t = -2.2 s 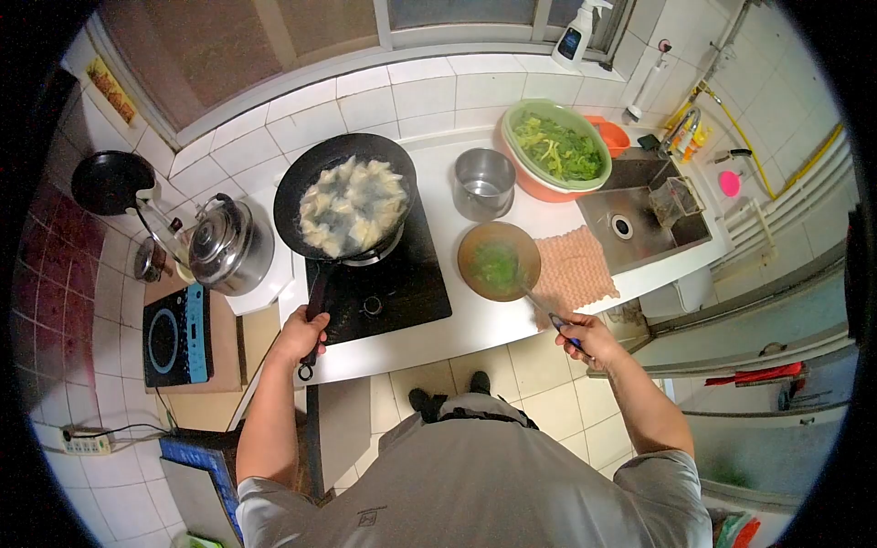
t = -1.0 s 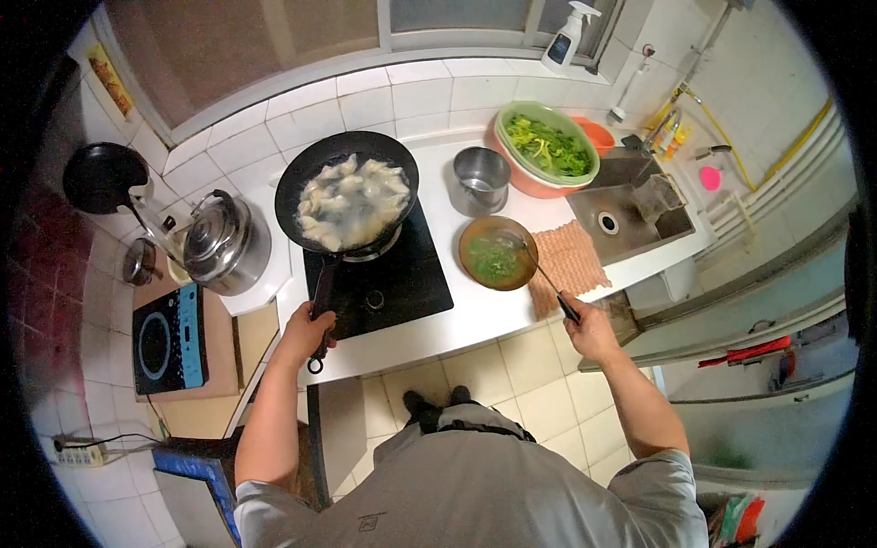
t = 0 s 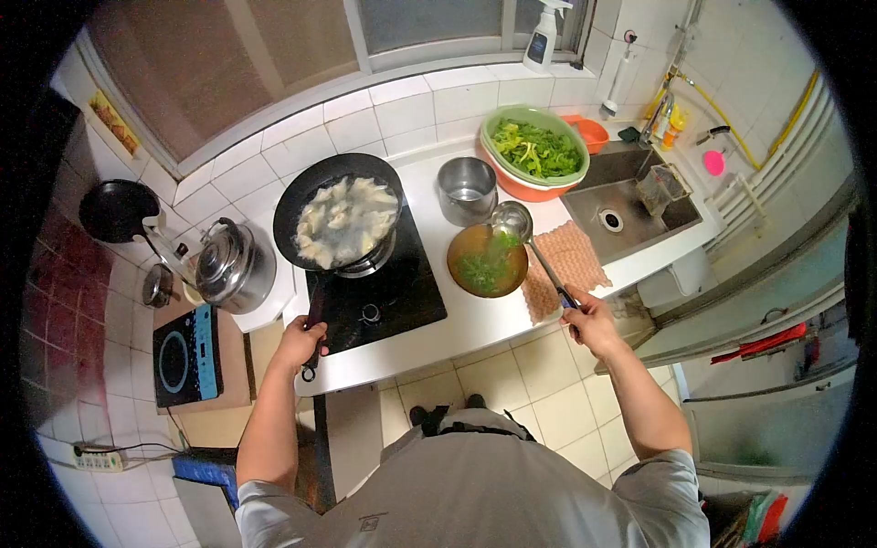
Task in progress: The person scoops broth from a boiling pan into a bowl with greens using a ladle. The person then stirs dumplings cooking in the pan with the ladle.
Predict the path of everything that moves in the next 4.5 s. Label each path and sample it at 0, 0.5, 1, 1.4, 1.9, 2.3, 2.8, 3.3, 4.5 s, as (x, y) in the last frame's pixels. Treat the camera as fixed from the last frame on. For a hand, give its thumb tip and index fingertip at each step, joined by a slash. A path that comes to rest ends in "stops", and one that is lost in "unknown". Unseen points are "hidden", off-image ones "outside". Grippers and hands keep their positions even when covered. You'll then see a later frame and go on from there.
metal ladle with dark handle: (537, 253) (523, 268) (501, 279) (500, 291) (519, 276) (517, 274) (508, 294) (531, 258) (513, 234)
right hand: (566, 313)/(564, 290) (558, 324)/(557, 296) (539, 333)/(538, 310) (531, 339)/(532, 321) (546, 326)/(546, 303) (544, 325)/(545, 302) (541, 324)/(535, 314) (562, 316)/(564, 293) (544, 294)/(545, 274)

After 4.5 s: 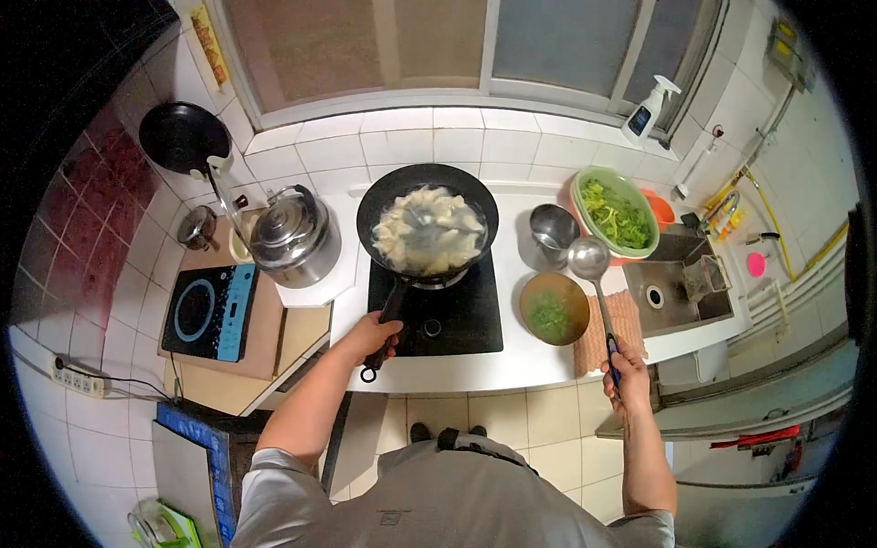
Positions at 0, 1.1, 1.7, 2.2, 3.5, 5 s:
metal ladle with dark handle: (600, 295) (462, 264) (429, 236) (475, 200) (485, 266) (478, 221)
right hand: (614, 354)/(615, 336) (516, 292)/(504, 272) (462, 267)/(458, 247) (494, 234)/(496, 222) (534, 294)/(521, 276) (496, 251)/(498, 247)

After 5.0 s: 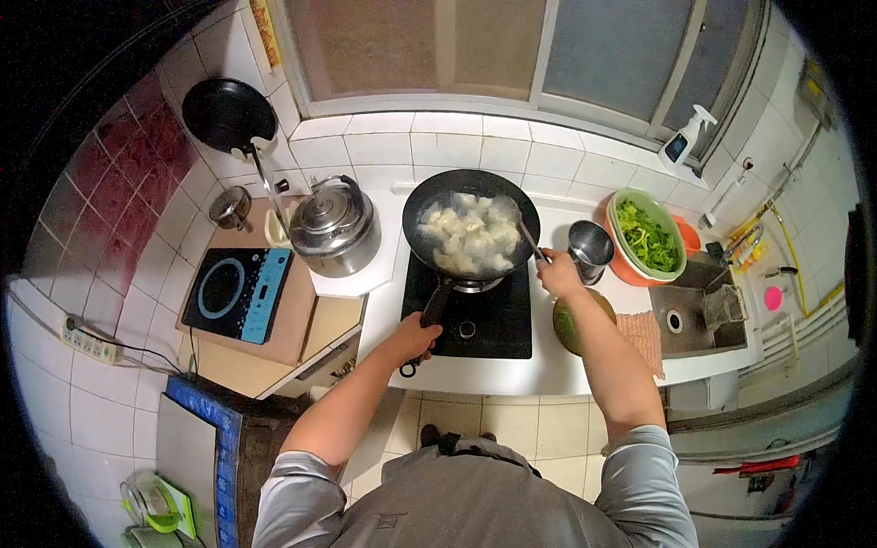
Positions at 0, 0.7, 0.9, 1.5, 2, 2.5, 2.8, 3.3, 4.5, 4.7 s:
metal ladle with dark handle: (523, 230) (501, 245) (498, 248) (528, 262) (527, 277) (519, 276) stops
right hand: (539, 261)/(540, 256) (528, 277)/(527, 267) (534, 294)/(535, 275) (546, 323)/(551, 302) (537, 339)/(545, 316) stops

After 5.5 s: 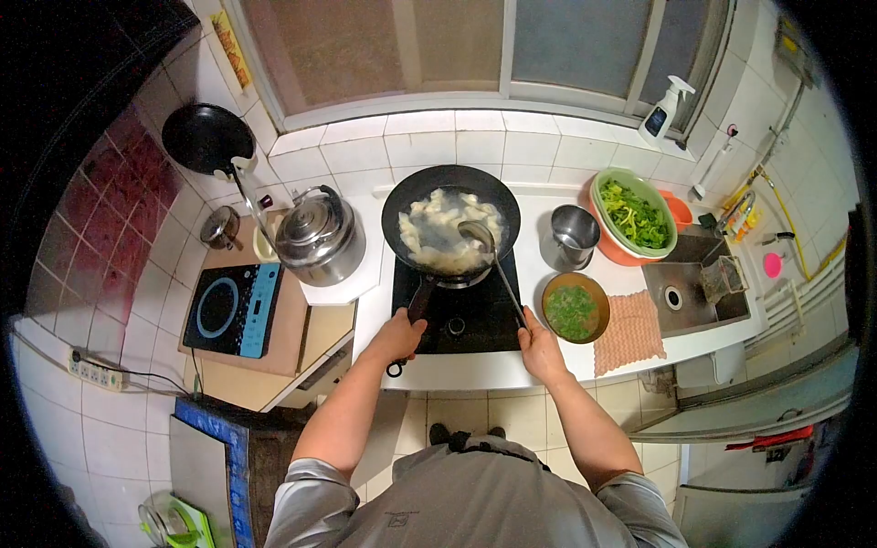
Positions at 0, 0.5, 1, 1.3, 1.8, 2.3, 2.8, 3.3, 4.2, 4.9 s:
metal ladle with dark handle: (497, 267) (491, 269) (481, 271) (488, 247) (482, 205) (449, 219) (465, 252) (491, 266) stops
left hand: (422, 322)/(408, 326) (423, 324)/(406, 307) (421, 322)/(406, 307) (421, 322)/(405, 308) stops
right hand: (522, 331)/(527, 307) (534, 321)/(532, 303) (523, 305)/(518, 287) (520, 286)/(518, 268) (501, 241)/(499, 222) (478, 250)/(472, 231) (509, 293)/(500, 272) (515, 332)/(517, 305) stops

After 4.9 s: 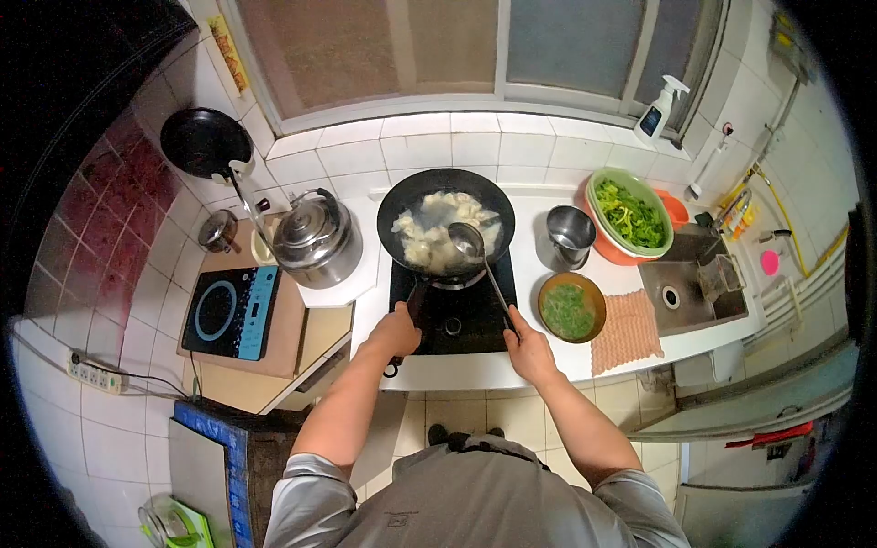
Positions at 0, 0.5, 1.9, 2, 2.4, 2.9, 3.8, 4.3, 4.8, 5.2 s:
metal ladle with dark handle: (488, 270) (486, 268) (486, 269) (486, 268) (486, 269) (486, 270) (486, 271) (468, 280) (477, 250) (493, 206)
right hand: (508, 334)/(513, 307) (508, 332)/(514, 305) (508, 332)/(513, 306) (508, 332)/(514, 306) (509, 332)/(514, 306) (509, 332)/(514, 306) (509, 333)/(514, 307) (513, 324)/(507, 298) (506, 291)/(503, 269) (512, 247)/(513, 227)

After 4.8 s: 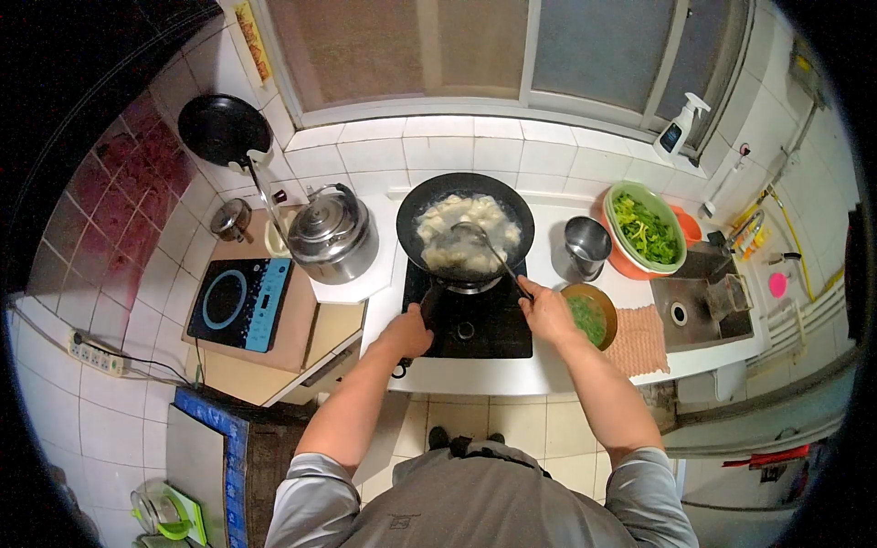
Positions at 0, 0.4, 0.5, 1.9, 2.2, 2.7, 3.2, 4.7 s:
metal ladle with dark handle: (497, 256) (515, 213) (514, 210) (495, 286) (494, 257) (494, 250) (493, 244) (489, 264)
right hand: (524, 299)/(522, 277) (532, 255)/(533, 235) (530, 251)/(531, 233) (518, 313)/(514, 290) (514, 292)/(509, 267) (501, 279)/(477, 257) (534, 292)/(521, 269) (527, 317)/(525, 292)

